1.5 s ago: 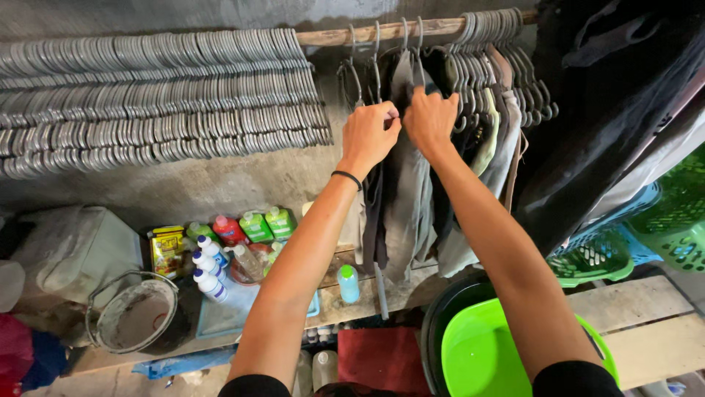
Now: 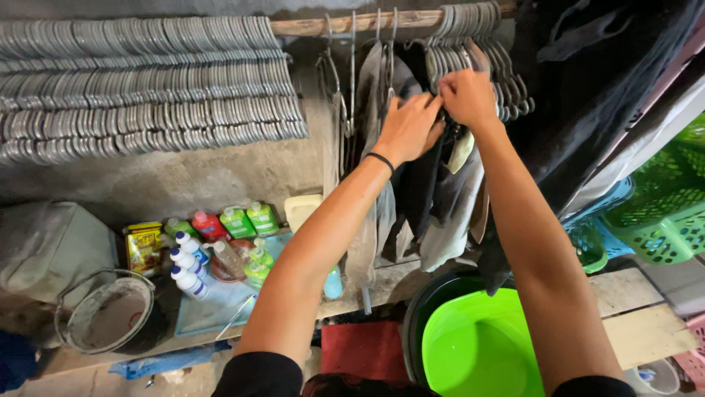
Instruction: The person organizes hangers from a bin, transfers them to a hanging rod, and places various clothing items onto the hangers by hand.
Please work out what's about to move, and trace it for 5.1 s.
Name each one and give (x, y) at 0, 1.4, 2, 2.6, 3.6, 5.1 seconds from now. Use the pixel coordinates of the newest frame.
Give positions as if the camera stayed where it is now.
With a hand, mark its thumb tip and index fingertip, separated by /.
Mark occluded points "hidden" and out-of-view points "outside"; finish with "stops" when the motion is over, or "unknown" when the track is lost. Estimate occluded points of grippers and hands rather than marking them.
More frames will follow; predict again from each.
light gray tank top on hanger: (331, 160) (331, 160) (331, 160) (331, 160) (331, 160) (271, 135)
black tank top on hanger: (352, 154) (339, 190) (341, 185) (338, 184) (323, 149) (323, 149)
hanger with blue and white underwear: (404, 94) (398, 111) (393, 99) stops
left hand: (439, 124)/(439, 102) (345, 95)/(345, 87) (330, 88)/(329, 77) (333, 95)/(328, 73) (344, 110)/(340, 96) outside
right hand: (441, 83)/(442, 82) (394, 83)/(398, 77) (336, 90)/(348, 88) (336, 89)/(345, 93) (349, 91)/(362, 87) (357, 100)/(368, 83)

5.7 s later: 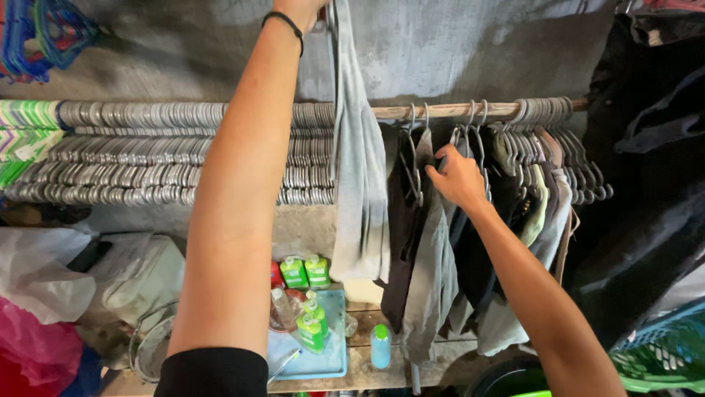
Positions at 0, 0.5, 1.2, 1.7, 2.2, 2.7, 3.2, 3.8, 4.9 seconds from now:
light gray tank top on hanger: (360, 191) (360, 188) (360, 188) (355, 143) (355, 170) (355, 149) (305, 162) stops
black tank top on hanger: (402, 226) (402, 226) (405, 233) (429, 193) (374, 157) (374, 160) (315, 151) stops
gray button shirt on hanger: (433, 259) (420, 245) (409, 257) (409, 257) (409, 257) (409, 257) (431, 238) (449, 229) (462, 158)
right hand: (428, 168)/(440, 156) (403, 150)/(422, 146) (416, 118)/(411, 130) (486, 3)/(469, 24) outside outside (423, 148)/(438, 145) (445, 134)/(444, 135) outside

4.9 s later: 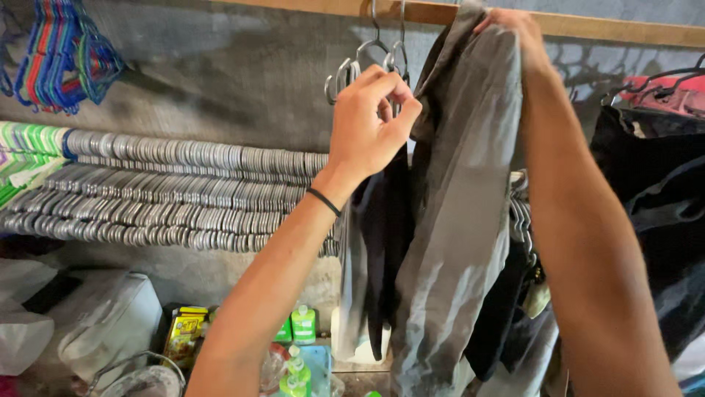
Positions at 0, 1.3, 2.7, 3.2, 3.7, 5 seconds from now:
gray button shirt on hanger: (457, 198) (410, 213) (400, 243) (385, 218) (353, 208) (353, 208)
white garment on hanger: (440, 224) (440, 224) (440, 224) (440, 224) (440, 224) (421, 323)
hanger with blue and white underwear: (457, 222) (457, 222) (457, 222) (457, 222) (457, 222) (461, 317)
left hand: (413, 100)/(406, 104) (447, 375)/(430, 349) outside outside (427, 341)/(429, 314) (491, 292)/(478, 247)
right hand: (493, 19)/(478, 31) (403, 264)/(400, 256) (443, 392)/(431, 364) (410, 376)/(417, 358) (414, 361)/(403, 334) (483, 257)/(479, 252)

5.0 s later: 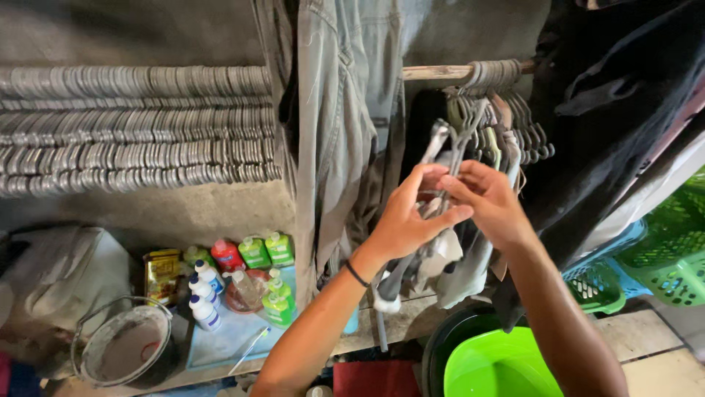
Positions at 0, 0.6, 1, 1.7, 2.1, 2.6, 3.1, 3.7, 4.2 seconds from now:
gray button shirt on hanger: (344, 127) (344, 127) (344, 127) (344, 127) (344, 127) (344, 127) (323, 139) (329, 159) (333, 172)
white garment on hanger: (405, 248) (444, 242) (393, 164) (377, 110) (421, 170) stops
hanger with blue and white underwear: (443, 237) (493, 203) (449, 110) (415, 60) (407, 40) (394, 55) (403, 77) stops
left hand: (463, 212)/(448, 171) (521, 111)/(494, 50) outside outside outside outside outside unknown
right hand: (450, 181)/(446, 177) (512, 71)/(501, 76) outside outside outside outside outside (365, 54)/(362, 51) (549, 68)/(528, 89)

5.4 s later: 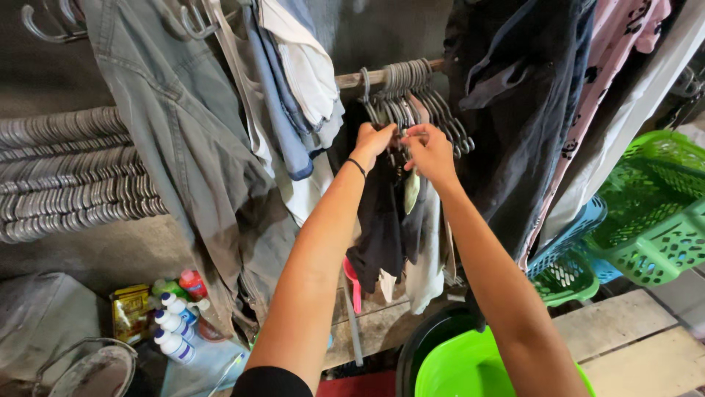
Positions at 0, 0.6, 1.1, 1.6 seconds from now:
bunch of black garments on hangers: (381, 210) (368, 205) (385, 218) (379, 165)
left hand: (394, 127)/(394, 134) (383, 111)/(384, 109) (399, 104)/(402, 100) outside
right hand: (411, 138)/(410, 133) (394, 108)/(386, 121) (404, 117)/(390, 111) (421, 44)/(403, 31)

